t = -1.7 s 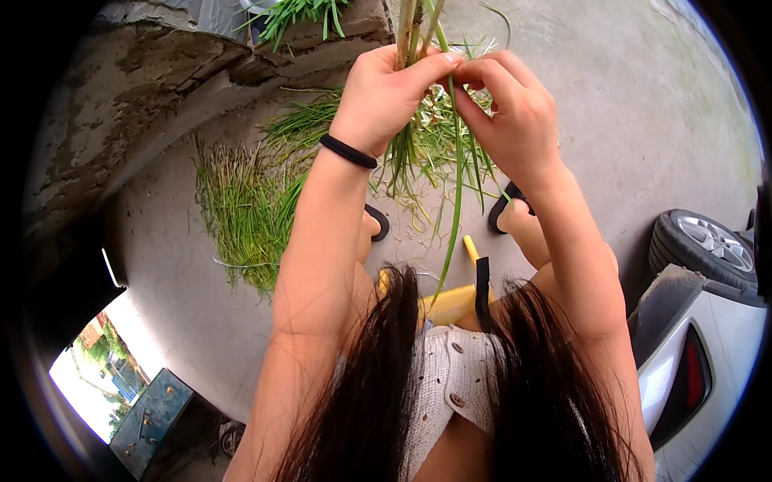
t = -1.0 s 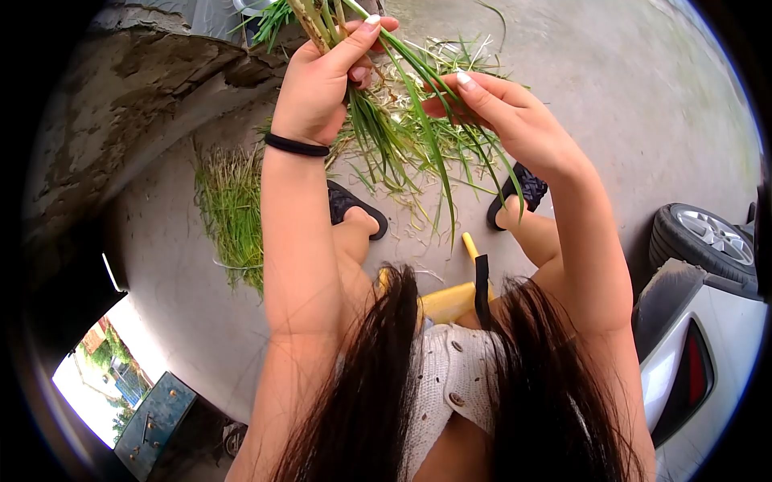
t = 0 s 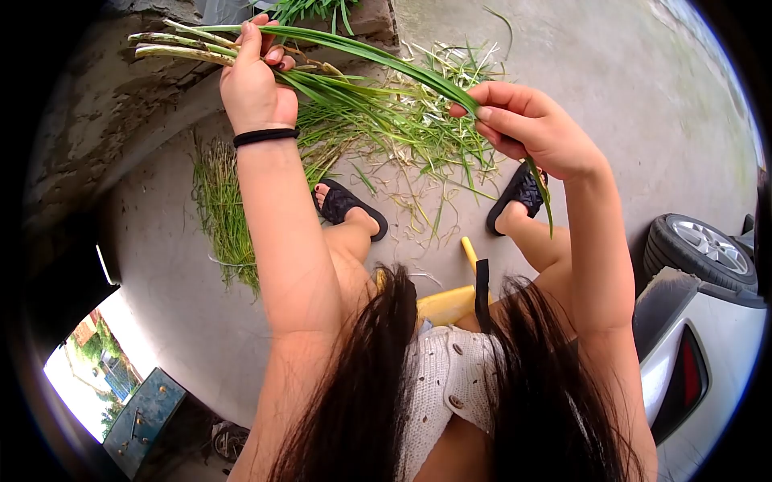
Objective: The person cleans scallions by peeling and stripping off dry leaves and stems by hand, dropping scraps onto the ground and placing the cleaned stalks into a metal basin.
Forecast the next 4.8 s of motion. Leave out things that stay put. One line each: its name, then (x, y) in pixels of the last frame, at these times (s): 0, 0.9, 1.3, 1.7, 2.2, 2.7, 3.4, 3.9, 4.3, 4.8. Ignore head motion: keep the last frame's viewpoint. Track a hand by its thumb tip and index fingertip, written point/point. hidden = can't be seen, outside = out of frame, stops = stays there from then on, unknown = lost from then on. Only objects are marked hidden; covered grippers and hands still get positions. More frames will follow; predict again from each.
bunch of unpeeled scallions: (275, 70) (284, 71) (290, 65) (297, 65) (301, 60) (295, 57) (387, 62) (406, 78) (410, 73) (416, 76)
peeled green scallions: (362, 51) (344, 40) (357, 41) (361, 43) (347, 18) (334, 18) (436, 63) (450, 84) (469, 78) (470, 82)
left hand: (244, 26)/(265, 18) (253, 22)/(272, 19) (267, 15)/(289, 13) (277, 11)/(296, 13) (291, 5)/(304, 23) (302, 6)/(301, 23) (430, 36)/(429, 52) (456, 55)/(457, 78) (455, 64)/(455, 62) (460, 76)/(463, 72)
right hand: (481, 114)/(456, 114) (506, 74)/(499, 55) (474, 94)/(466, 78) (468, 93)/(462, 99) (494, 65)/(491, 68) (513, 58)/(514, 63) (613, 38)/(605, 48) (507, 62)/(510, 55) (470, 91)/(470, 85) (481, 81)/(476, 77)

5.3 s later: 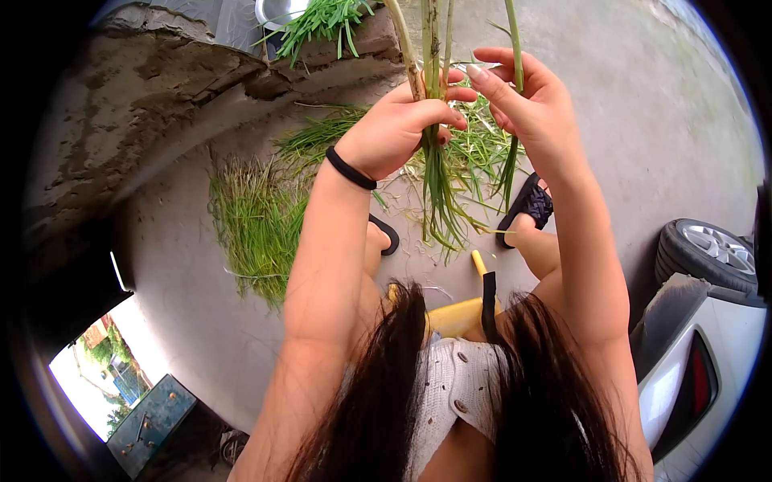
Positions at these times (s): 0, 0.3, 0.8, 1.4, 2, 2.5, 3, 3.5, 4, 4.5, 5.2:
bunch of unpeeled scallions: (428, 108) (431, 116) (394, 89) (432, 111) (433, 108) (429, 104) (391, 93) (428, 106) (443, 114) (442, 120) (440, 110)
peeled green scallions: (519, 84) (536, 91) (566, 84) (538, 88) (529, 93) (523, 94) (527, 93) (526, 91) (513, 98) (613, 75) (534, 90)
left hand: (456, 105)/(468, 86) (448, 85)/(464, 91) (431, 72)/(423, 77) (480, 104)/(474, 105) (477, 100)/(477, 99) (471, 92)/(470, 90) (424, 55)/(421, 44) (471, 90)/(470, 83) (479, 101)/(480, 99) (484, 109)/(494, 108) (480, 96)/(489, 98)
right hand: (480, 74)/(480, 62) (495, 70)/(491, 74) (540, 52)/(525, 41) (495, 78)/(499, 83) (491, 93)/(495, 97) (489, 96)/(488, 91) (491, 100)/(483, 96) (485, 89)/(488, 84) (496, 92)/(492, 82) (595, 48)/(592, 47) (494, 80)/(490, 85)

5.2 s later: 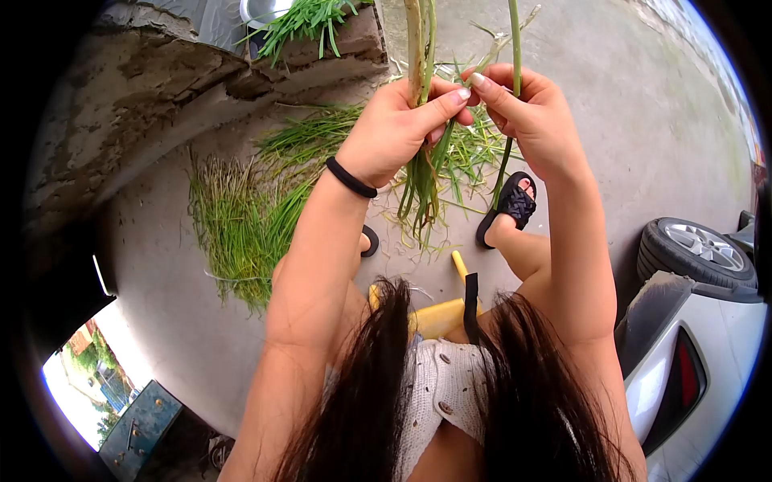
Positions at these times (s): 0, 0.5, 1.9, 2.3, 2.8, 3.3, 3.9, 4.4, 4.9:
bunch of unpeeled scallions: (420, 111) (415, 115) (426, 117) (405, 107) (397, 105) (371, 101) (305, 98) (298, 96) (392, 99)
peeled green scallions: (516, 90) (526, 82) (531, 80) (524, 88) (486, 100) (506, 95) (498, 106) (511, 97) (512, 85)
left hand: (461, 96)/(471, 98) (458, 97)/(477, 108) (472, 114)/(483, 122) (444, 80)/(455, 82) (432, 72)/(443, 76) (408, 60)/(413, 57) (334, 52)/(351, 44) (314, 44)/(328, 38) (444, 89)/(446, 92)
right hand: (476, 81)/(472, 86) (500, 60)/(503, 59) (502, 54)/(491, 67) (490, 63)/(480, 63) (448, 100)/(446, 100) (472, 77)/(463, 81) (480, 114)/(467, 116) (493, 107)/(474, 106) (475, 64)/(469, 73)

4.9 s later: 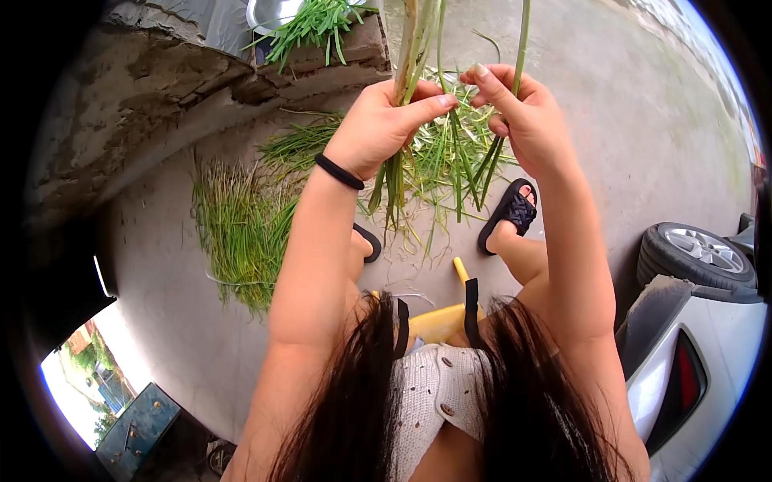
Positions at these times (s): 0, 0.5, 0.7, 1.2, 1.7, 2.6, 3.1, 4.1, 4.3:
bunch of unpeeled scallions: (399, 106) (429, 117) (430, 120) (380, 101) (415, 114) (408, 116) (432, 123) (431, 120) (435, 116)
peeled green scallions: (514, 94) (504, 103) (495, 113) (534, 98) (524, 102) (629, 108) (534, 106) (527, 103) (517, 102)
left hand: (449, 98)/(450, 100) (435, 76)/(467, 78) (433, 72)/(467, 75) (425, 80)/(422, 83) (467, 106)/(461, 106) (456, 101)/(458, 114) (481, 113)/(482, 102) (475, 102)/(473, 78) (478, 103)/(470, 76)
right hand: (479, 74)/(472, 82) (473, 87)/(464, 88) (446, 111)/(450, 109) (488, 80)/(489, 83) (484, 83)/(481, 85) (612, 62)/(608, 67) (487, 88)/(483, 84) (487, 76)/(483, 84) (482, 87)/(483, 94)

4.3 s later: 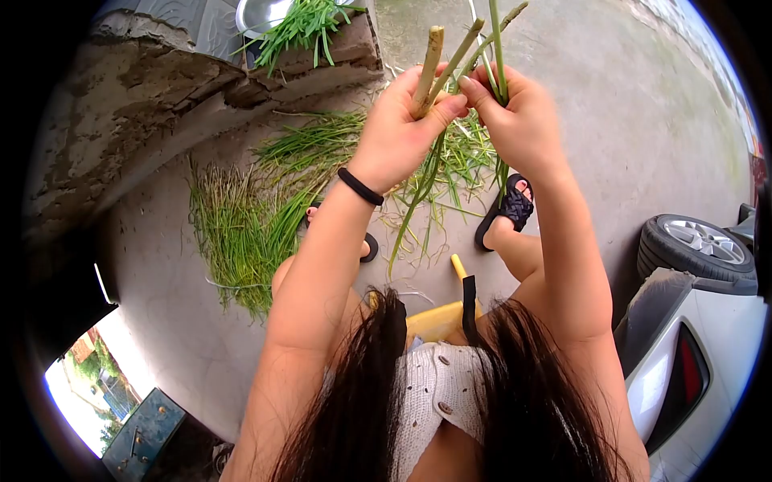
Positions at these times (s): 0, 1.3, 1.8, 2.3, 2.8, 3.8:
bunch of unpeeled scallions: (419, 114) (400, 112) (396, 115) (390, 111) (384, 113) (384, 114)
peeled green scallions: (503, 96) (515, 99) (493, 102) (486, 106) (481, 106) (504, 100)
left hand: (461, 99)/(454, 71) (436, 91)/(433, 67) (429, 81)/(441, 86) (420, 74)/(434, 79) (414, 73)/(428, 79) (409, 67)/(432, 78)
right hand: (466, 82)/(468, 90) (472, 81)/(467, 84) (450, 89)/(453, 89) (437, 102)/(441, 93) (431, 95)/(437, 94) (468, 91)/(464, 83)

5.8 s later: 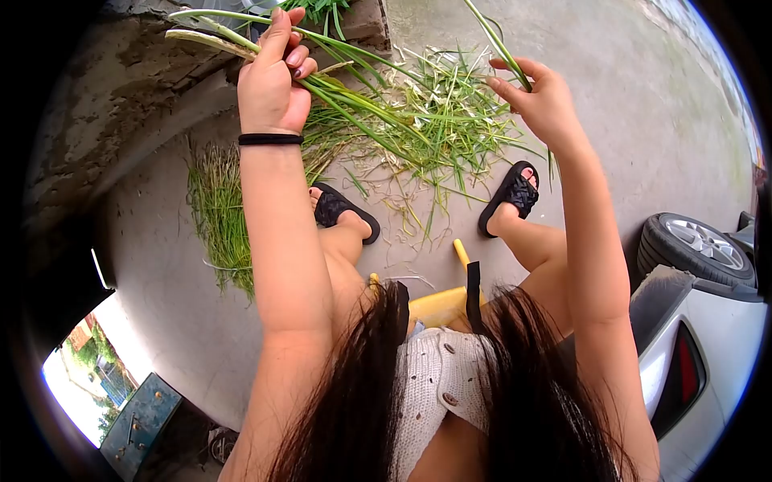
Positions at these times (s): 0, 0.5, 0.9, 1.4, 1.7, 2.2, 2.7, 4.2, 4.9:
bunch of unpeeled scallions: (289, 72) (375, 85) (420, 90) (436, 89) (424, 83) (400, 78) (394, 73) (438, 95) (452, 106)
peeled green scallions: (528, 87) (527, 69) (521, 87) (499, 99) (512, 94) (517, 86) (521, 87) (533, 90) (586, 71)
left hand: (275, 16)/(297, 14) (409, 33)/(429, 46) (429, 33)/(462, 50) (424, 37)/(466, 50) (409, 30)/(457, 43) (454, 63)/(448, 58) (438, 56)/(444, 58) (482, 93)/(485, 88) (497, 106)/(506, 107)
right hand: (494, 72)/(498, 66) (505, 48)/(503, 42) (494, 52)/(486, 70) (449, 104)/(449, 92) (463, 84)/(465, 87) (470, 70)/(471, 75) (479, 72)/(481, 72) (493, 76)/(489, 67) (568, 41)/(561, 41)

